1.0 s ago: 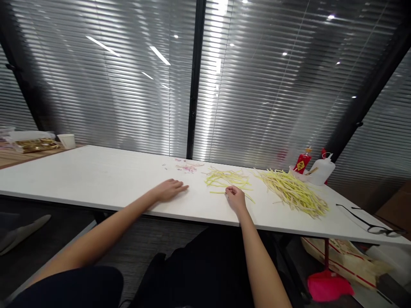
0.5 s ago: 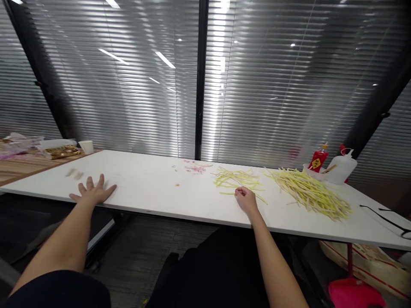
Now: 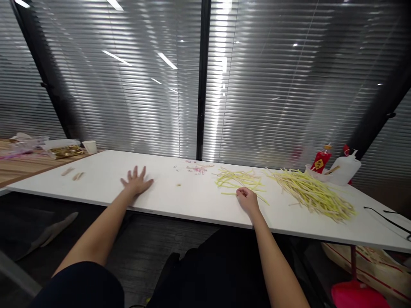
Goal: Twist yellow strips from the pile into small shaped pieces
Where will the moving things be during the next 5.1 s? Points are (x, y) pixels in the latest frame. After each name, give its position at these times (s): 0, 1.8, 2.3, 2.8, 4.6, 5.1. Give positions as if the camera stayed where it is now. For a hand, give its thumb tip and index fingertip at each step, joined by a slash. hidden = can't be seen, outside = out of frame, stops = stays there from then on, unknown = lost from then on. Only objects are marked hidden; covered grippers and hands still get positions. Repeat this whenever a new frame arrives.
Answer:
thin yellow strips, small bunch: (238, 194) (236, 185) (234, 185) (233, 187) (238, 188) (235, 190)
left hand: (153, 179)/(144, 168) (223, 179)/(224, 181) (211, 173)/(212, 175) (223, 176)/(223, 179) (226, 179)/(227, 181) (234, 180)/(232, 184)
right hand: (238, 191)/(237, 192) (250, 187)/(253, 182) (253, 186)/(253, 183) (243, 185)/(242, 184) (254, 185)/(252, 186) (245, 182)/(245, 181)

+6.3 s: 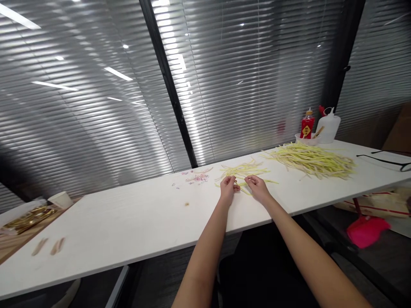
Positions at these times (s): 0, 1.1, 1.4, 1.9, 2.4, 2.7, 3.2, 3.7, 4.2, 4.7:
left hand: (235, 176)/(235, 179) (234, 177)/(231, 178) (228, 175)/(226, 177) (227, 175)/(224, 176) (228, 174)/(226, 176) (227, 174)/(226, 175) (231, 175)/(230, 177) (234, 177)/(232, 179) (227, 174)/(228, 177) (223, 174)/(224, 176)
right hand: (245, 178)/(246, 180) (242, 183)/(241, 181) (239, 189)/(240, 177) (241, 187)/(240, 180) (241, 188)/(241, 187) (241, 188)/(240, 186) (240, 189)/(238, 185) (242, 188)/(240, 188) (241, 186)/(240, 186) (242, 186)/(241, 184)

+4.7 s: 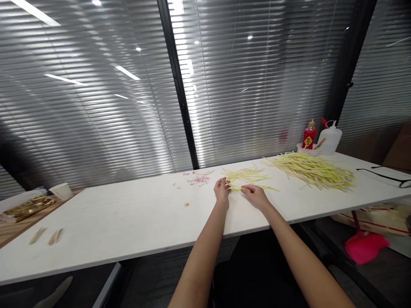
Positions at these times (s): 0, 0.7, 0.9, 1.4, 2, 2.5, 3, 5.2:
right hand: (242, 190)/(241, 188) (241, 192)/(241, 190) (241, 193)/(240, 189) (241, 191)/(241, 186) (243, 190)/(242, 189) (242, 191)/(242, 189) (242, 194)/(244, 195) (242, 192)/(249, 197)

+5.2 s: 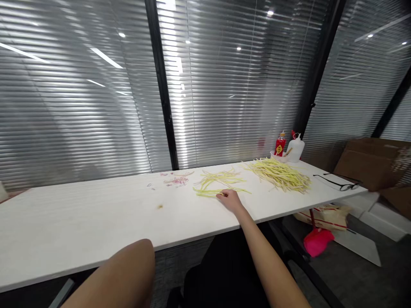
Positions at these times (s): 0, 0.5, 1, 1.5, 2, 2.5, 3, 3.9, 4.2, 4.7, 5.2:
thin yellow strips, small bunch: (215, 194) (215, 194) (224, 191) (220, 190) (222, 190) (222, 191) (220, 193) stops
right hand: (218, 196)/(224, 200) (217, 195)/(223, 200) (221, 189)/(220, 194) (228, 184)/(225, 182) (234, 182)/(234, 182) (233, 183)/(234, 185) (222, 191)/(223, 189) (219, 193)/(221, 195) (220, 193)/(220, 194) stops

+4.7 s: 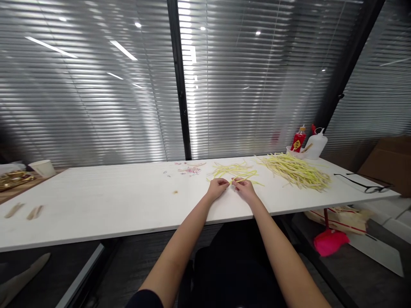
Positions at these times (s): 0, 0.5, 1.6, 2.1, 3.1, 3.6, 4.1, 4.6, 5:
right hand: (233, 182)/(233, 182) (232, 182)/(234, 183) (232, 183)/(233, 187) (234, 180)/(235, 183) (237, 177)/(239, 182) (238, 177)/(240, 181) (246, 174)/(244, 176) (250, 173)/(247, 174) (252, 173)/(248, 174)

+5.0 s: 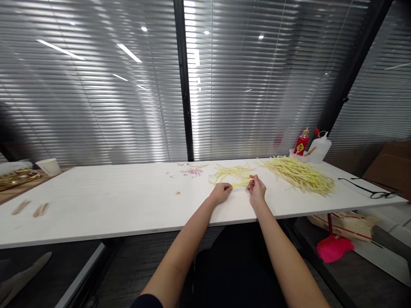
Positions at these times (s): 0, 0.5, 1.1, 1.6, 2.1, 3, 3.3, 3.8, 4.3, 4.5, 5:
thin yellow strips, small bunch: (240, 185) (240, 185) (236, 185) (236, 185) (235, 185) (231, 184) (231, 184) (229, 183) (229, 184) (229, 186) (229, 188)
left hand: (231, 188)/(233, 192) (231, 189)/(233, 192) (230, 188)/(232, 192) (231, 188)/(232, 192) (230, 187)/(232, 190) (226, 178)/(226, 181) (227, 178)/(227, 181) (229, 181)/(227, 181) stops
right hand: (255, 175)/(250, 176) (257, 175)/(252, 177) (242, 178)/(242, 182) (240, 180)/(241, 181) unknown

